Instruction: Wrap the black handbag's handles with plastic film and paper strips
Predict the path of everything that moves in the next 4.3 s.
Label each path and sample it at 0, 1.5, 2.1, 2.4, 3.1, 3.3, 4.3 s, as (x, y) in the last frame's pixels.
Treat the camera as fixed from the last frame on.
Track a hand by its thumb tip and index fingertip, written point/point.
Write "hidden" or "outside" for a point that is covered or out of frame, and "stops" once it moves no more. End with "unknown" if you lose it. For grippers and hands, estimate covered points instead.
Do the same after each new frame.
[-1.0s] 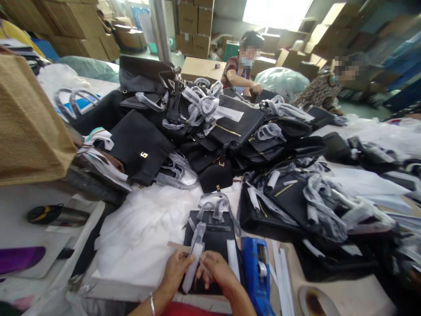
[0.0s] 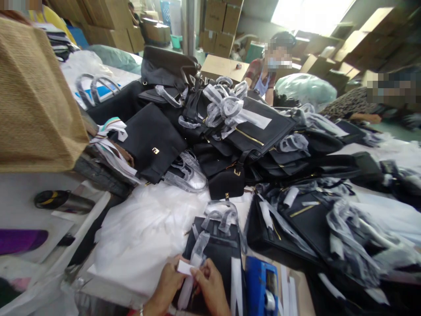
white paper strip: (186, 269) (199, 262) (197, 267) (197, 268) (199, 270) (200, 270) (204, 270)
left hand: (193, 268)/(188, 268) (195, 264)/(191, 268) (194, 270)/(195, 264) (195, 268)/(197, 265) (197, 268)/(199, 268) (197, 267)/(199, 266) (198, 264)/(195, 258)
right hand: (194, 268)/(200, 275) (198, 269)/(201, 272) (201, 267)/(207, 257) (201, 269)/(208, 258) (202, 272)/(203, 272) (203, 269)/(201, 271) (204, 264)/(201, 273)

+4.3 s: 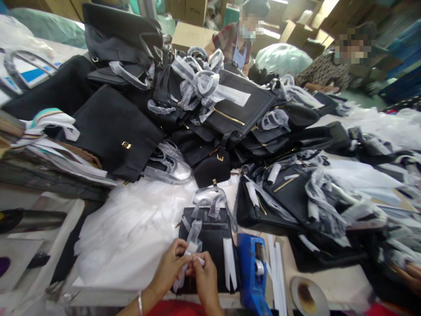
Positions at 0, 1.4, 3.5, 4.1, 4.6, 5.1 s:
plastic-wrapped handle of black handbag: (190, 249) (191, 250) hidden (201, 248) (188, 246) (188, 249)
white paper strip: (196, 258) (193, 258) hidden hidden (186, 256) (187, 254)
left hand: (190, 254)/(187, 249) (193, 258)/(193, 256) unknown
right hand: (195, 253)/(194, 261) (198, 257)/(195, 265) outside (225, 254)/(221, 260) (195, 266)/(186, 261) (199, 260)/(200, 265)

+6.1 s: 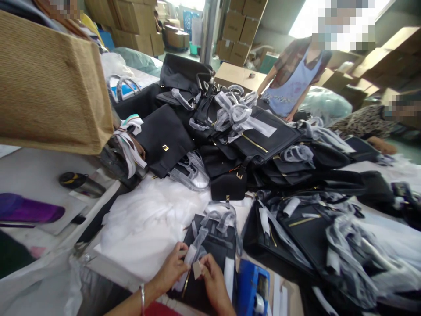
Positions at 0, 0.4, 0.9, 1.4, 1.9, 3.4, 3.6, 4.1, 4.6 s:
left hand: (191, 268)/(187, 257) (193, 266)/(187, 258) (190, 263)/(185, 257) (193, 262)/(188, 257) (193, 260)/(189, 258) (187, 256)/(186, 261) (186, 255)/(186, 257) (187, 261)/(190, 260) (188, 257)/(187, 257)
right hand: (200, 268)/(200, 272) (195, 268)/(195, 273) (193, 264)/(190, 268) (192, 261)/(191, 264) (191, 260)/(191, 262) (192, 260)/(196, 254) (192, 263)/(195, 255) (194, 262)/(197, 255) (194, 261)/(200, 255)

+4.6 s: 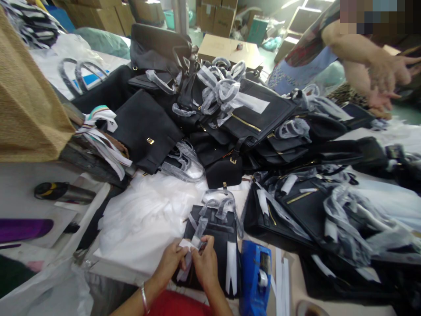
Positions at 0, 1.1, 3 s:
white paper strip: (187, 244) (189, 244) (199, 252)
right hand: (197, 249)/(202, 242) (196, 245)/(202, 241) (198, 252)/(200, 251)

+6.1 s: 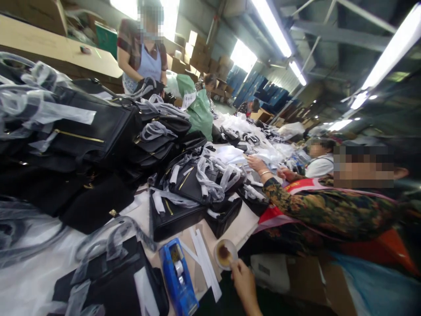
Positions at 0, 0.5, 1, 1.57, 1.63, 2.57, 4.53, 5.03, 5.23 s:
right hand: (232, 259)/(232, 273) (207, 268)/(207, 280) (189, 301)/(190, 312) outside outside unknown

